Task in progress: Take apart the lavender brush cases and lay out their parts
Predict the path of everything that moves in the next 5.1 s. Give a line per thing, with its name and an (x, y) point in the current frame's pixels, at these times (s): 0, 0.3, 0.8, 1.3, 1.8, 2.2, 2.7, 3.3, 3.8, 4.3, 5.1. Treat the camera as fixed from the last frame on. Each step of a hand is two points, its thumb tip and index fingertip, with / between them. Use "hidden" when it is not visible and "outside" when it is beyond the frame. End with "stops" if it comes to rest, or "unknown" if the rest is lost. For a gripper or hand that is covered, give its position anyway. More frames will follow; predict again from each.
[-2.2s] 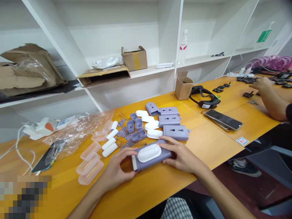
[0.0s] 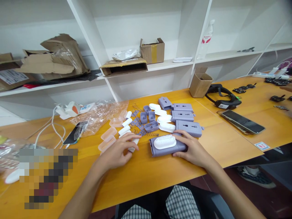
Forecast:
lavender case with white brush: (167, 146) (167, 146) (166, 145) (166, 144) (163, 143) (163, 143) (163, 143) (163, 143) (164, 145) (161, 149) (160, 149)
white roller: (134, 145) hidden hidden hidden (127, 142) stops
lavender end cap: (183, 144) (182, 143) (182, 143) (182, 142) (179, 142) (179, 142) (179, 142) (179, 142) (180, 143) (177, 148) (175, 148)
left hand: (128, 152)/(138, 154) (124, 150)/(130, 154) (123, 144)/(128, 148) (127, 141)/(133, 141) (137, 155)/(143, 145) (142, 160)/(141, 145) (142, 160)/(141, 145) (142, 161)/(143, 147) (143, 161)/(148, 152) (145, 158)/(147, 162) (147, 163)/(150, 141)
right hand: (174, 152)/(169, 136) (174, 151)/(169, 137) (173, 152)/(170, 136) (174, 151)/(170, 135) (189, 151)/(184, 143) (180, 156)/(179, 139) (181, 157)/(178, 140) unknown

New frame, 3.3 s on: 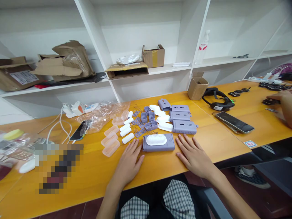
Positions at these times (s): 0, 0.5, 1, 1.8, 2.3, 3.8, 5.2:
lavender case with white brush: (158, 142) (162, 142) (159, 146) (159, 146) (158, 148) (154, 152) (154, 150)
left hand: (142, 156)/(143, 144) (142, 156)/(148, 148) (144, 153)/(146, 157) (147, 157)/(149, 138) (144, 158)/(150, 141) (149, 166)/(152, 141) (145, 159)/(150, 139)

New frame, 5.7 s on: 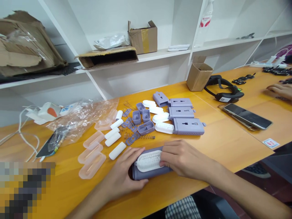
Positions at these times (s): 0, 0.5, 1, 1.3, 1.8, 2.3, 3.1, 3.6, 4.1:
lavender case with white brush: (153, 164) (152, 165) (148, 165) (146, 160) (147, 157) (148, 156) (150, 162) (153, 163) (154, 169)
lavender end cap: hidden hidden hidden hidden hidden (163, 149) (169, 157) hidden hidden
left hand: (141, 178)/(147, 149) (143, 183)/(147, 150) (141, 180)/(146, 150) (141, 174)/(144, 146) (142, 170)/(144, 143) (143, 170)/(143, 144) (143, 176)/(145, 147) (146, 181)/(147, 149) (147, 188)/(150, 153)
right hand: (159, 160)/(165, 166) (158, 164)/(165, 165) (147, 166)/(151, 163) (149, 159)/(147, 157) (148, 158)/(143, 151) (148, 160)/(143, 144) (153, 163)/(146, 151) (159, 159)/(151, 155) (155, 171)/(159, 162)

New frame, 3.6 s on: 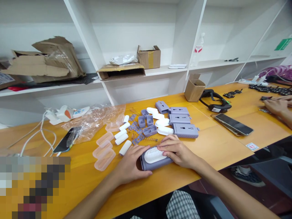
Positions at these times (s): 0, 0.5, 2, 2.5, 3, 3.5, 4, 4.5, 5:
lavender case with white brush: (156, 158) (158, 162) (158, 159) (159, 158) (158, 158) (160, 154) (160, 148) stops
lavender end cap: hidden hidden hidden (174, 154) (174, 154) (175, 148) stops
left hand: (151, 174)/(152, 147) (152, 179)/(154, 150) (151, 178)/(153, 151) (152, 172)/(148, 158) (151, 176)/(150, 151) (145, 171)/(147, 152) (143, 153)/(139, 151) (142, 150)/(144, 149) (145, 154)/(143, 153)
right hand: (162, 153)/(156, 151) (159, 162)/(162, 156) (158, 160)/(162, 165) (162, 169)/(159, 144) (174, 167)/(166, 143) (172, 149)/(167, 137) (173, 147)/(170, 135) (173, 148)/(172, 137) (174, 147)/(172, 138)

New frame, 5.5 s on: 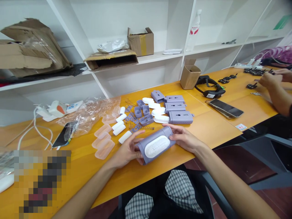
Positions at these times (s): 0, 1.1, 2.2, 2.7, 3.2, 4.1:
lavender case with white brush: (156, 146) (151, 151) (150, 150) (151, 163) stops
lavender end cap: (170, 137) (172, 145) (186, 130) (165, 136) (166, 134) (165, 130)
metal coil spring: hidden hidden (171, 130) (151, 133) (153, 134) (152, 138)
lavender pusher plate: hidden hidden (159, 128) (140, 130) (141, 132) (141, 145)
left hand: (146, 154)/(145, 134) (142, 149)/(144, 141) (138, 148)/(145, 139) (134, 148)/(146, 145) (137, 144)/(142, 136) (141, 145)/(142, 147)
right hand: (168, 139)/(163, 126) (172, 148)/(163, 134) (188, 130)/(182, 122) (166, 135)/(161, 129) (166, 140)/(161, 131) (168, 137)/(164, 136)

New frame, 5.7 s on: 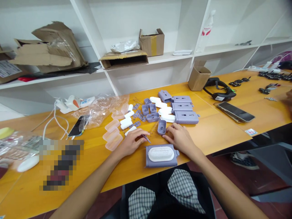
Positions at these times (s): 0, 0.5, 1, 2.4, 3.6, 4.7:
lavender case with white brush: (161, 156) (161, 156) (161, 156) (161, 156) (161, 148) (160, 139)
lavender end cap: (162, 127) (154, 123) stops
metal coil spring: (153, 130) (154, 134) (156, 135) (154, 130) (157, 132) (157, 132)
lavender pusher plate: (146, 139) (145, 139) (145, 139) (143, 134) (143, 130) (143, 130)
left hand: (147, 138)/(150, 136) (146, 138)/(149, 136) (151, 147)/(149, 136) (147, 141)/(145, 139) (150, 159)/(148, 139) (144, 152)/(146, 140)
right hand: (164, 136)/(167, 134) (166, 130)/(159, 127) (165, 135)/(166, 134) (167, 133)/(166, 134) (169, 155)/(162, 137) (180, 145)/(175, 131)

